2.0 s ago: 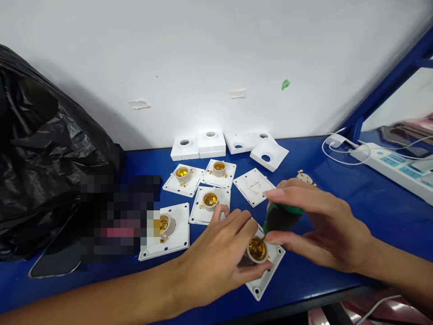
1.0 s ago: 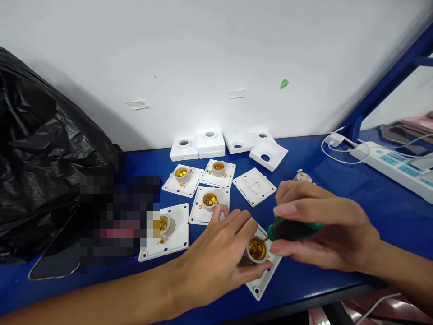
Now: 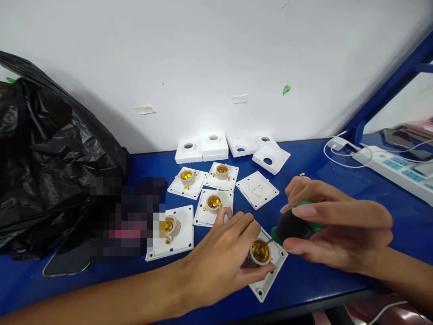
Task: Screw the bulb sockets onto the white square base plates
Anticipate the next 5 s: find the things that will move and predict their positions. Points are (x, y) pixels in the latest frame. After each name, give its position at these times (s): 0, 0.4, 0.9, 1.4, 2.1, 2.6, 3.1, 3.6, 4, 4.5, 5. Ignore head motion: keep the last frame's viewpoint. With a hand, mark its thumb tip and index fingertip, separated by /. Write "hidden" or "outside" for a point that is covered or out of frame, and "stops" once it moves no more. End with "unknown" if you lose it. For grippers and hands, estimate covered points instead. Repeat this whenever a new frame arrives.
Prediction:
green and black screwdriver: (296, 226) (295, 235) (298, 233) (298, 231) (296, 238) (286, 226) (288, 236) (287, 222) (306, 179) (272, 192) (281, 198)
white base plate with brass socket: (263, 262) (263, 263) (263, 262) (262, 262) (262, 262) (263, 263) (264, 263) (261, 263) (260, 262) (263, 258) (265, 252)
white square base plate: (258, 190) (258, 190) (258, 190) (258, 190) (258, 190) (258, 190) (258, 190) (258, 190) (258, 190) (257, 192) (270, 199)
right hand: (286, 249)/(300, 208) (292, 255)/(297, 216) (285, 260)/(298, 215) (286, 254)/(297, 210) (288, 256)/(289, 219) (291, 260)/(282, 208) (293, 263)/(291, 213) (282, 244)/(294, 200) (305, 172)/(298, 151) (260, 200)/(254, 190) (271, 208)/(271, 206)

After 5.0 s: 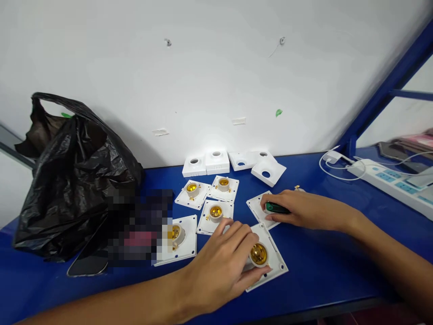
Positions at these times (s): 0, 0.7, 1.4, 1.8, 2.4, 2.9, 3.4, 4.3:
green and black screwdriver: (276, 209) (305, 230) (305, 187) (294, 186) (285, 201) (292, 184) (295, 184) (305, 179)
white base plate with brass socket: (260, 257) (253, 195) stops
white square base plate: (266, 209) (285, 245) (270, 237) (268, 236) (268, 236) (268, 236) (268, 236) (268, 243)
brass-lined bulb socket: (299, 190) (299, 190) (299, 197) (271, 192) (244, 211) (259, 228) (265, 230) (266, 235)
left hand: (272, 268)/(260, 250) (259, 198)/(260, 185) (269, 255)/(271, 237) (260, 232)/(256, 210) (256, 216)/(248, 205) (269, 240)/(268, 225) (274, 240)/(281, 224) (272, 245)/(276, 234)
right hand: (267, 218)/(268, 216) (302, 247)/(281, 241) (301, 204)/(300, 194) (278, 208)/(269, 189) (262, 220)/(261, 200) (277, 178)/(284, 189) (277, 180)/(284, 191) (287, 172)/(293, 185)

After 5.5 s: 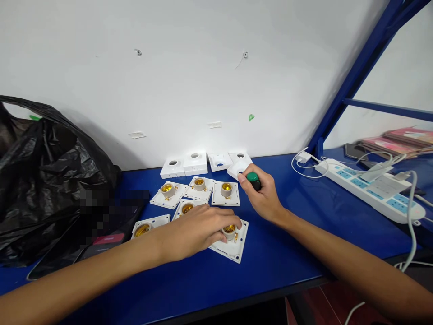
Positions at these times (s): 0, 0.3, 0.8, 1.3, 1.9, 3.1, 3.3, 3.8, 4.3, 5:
green and black screwdriver: (253, 181) (257, 180) (258, 180) (268, 165) (272, 161) (249, 195) (248, 195) (249, 198) (248, 205) (248, 204)
white square base plate: (230, 237) (229, 238) (229, 228) (228, 229) (229, 229) (231, 235) stops
left hand: (226, 237)/(234, 237) (229, 240)/(238, 234) (231, 232)/(237, 215) (230, 234)/(237, 214) (229, 235)/(235, 217) (234, 242)/(234, 225) stops
right hand: (238, 176)/(248, 187) (242, 173)/(248, 184) (253, 169)/(254, 175) (258, 160)/(262, 157) (260, 153)/(262, 147) (247, 182)/(253, 184) (246, 183)/(252, 185) (246, 191)/(252, 189) (245, 201)/(248, 195) (246, 201)/(249, 194)

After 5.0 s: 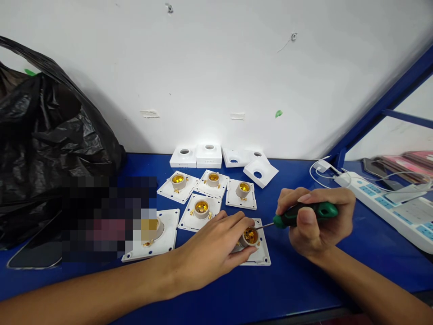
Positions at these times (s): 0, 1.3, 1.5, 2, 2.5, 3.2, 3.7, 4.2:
green and black screwdriver: (301, 216) (300, 219) (300, 220) (306, 216) (311, 213) (315, 210) stops
left hand: (255, 250)/(255, 231) (256, 250)/(256, 230) (256, 250)/(257, 230) (257, 245)/(257, 232) (254, 239)/(257, 235) (252, 237)/(253, 242) stops
right hand: (298, 211)/(304, 203) (289, 221)/(300, 208) (290, 221)/(300, 208) (306, 215)/(311, 202) (319, 212)/(321, 200) (325, 202)/(325, 197) (325, 201)/(325, 196) (322, 199)/(324, 196)

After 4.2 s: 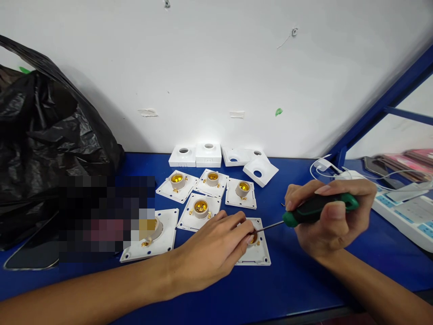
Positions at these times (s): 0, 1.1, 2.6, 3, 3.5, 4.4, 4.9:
green and black screwdriver: (316, 209) (305, 215) (297, 219) (295, 221) (296, 223) (297, 227) (297, 228)
right hand: (323, 199)/(325, 196) (298, 206)/(307, 203) (282, 217)/(292, 208) (277, 222)/(289, 214) (276, 221)/(288, 217) (275, 224)/(287, 224) (274, 229)/(288, 230)

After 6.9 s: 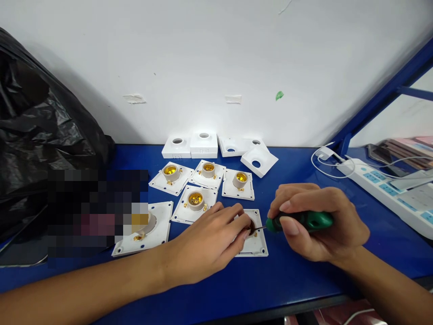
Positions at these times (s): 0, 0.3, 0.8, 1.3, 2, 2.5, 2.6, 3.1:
green and black screwdriver: (296, 222) (297, 223) (297, 223) (297, 226) (297, 229) (298, 231) (297, 232) (298, 236)
right hand: (274, 217)/(286, 222) (273, 220)/(286, 225) (270, 222)/(284, 226) (271, 226)/(283, 231) (271, 225)/(281, 238) (270, 227)/(282, 240) (268, 227)/(278, 238) (267, 231)/(279, 240)

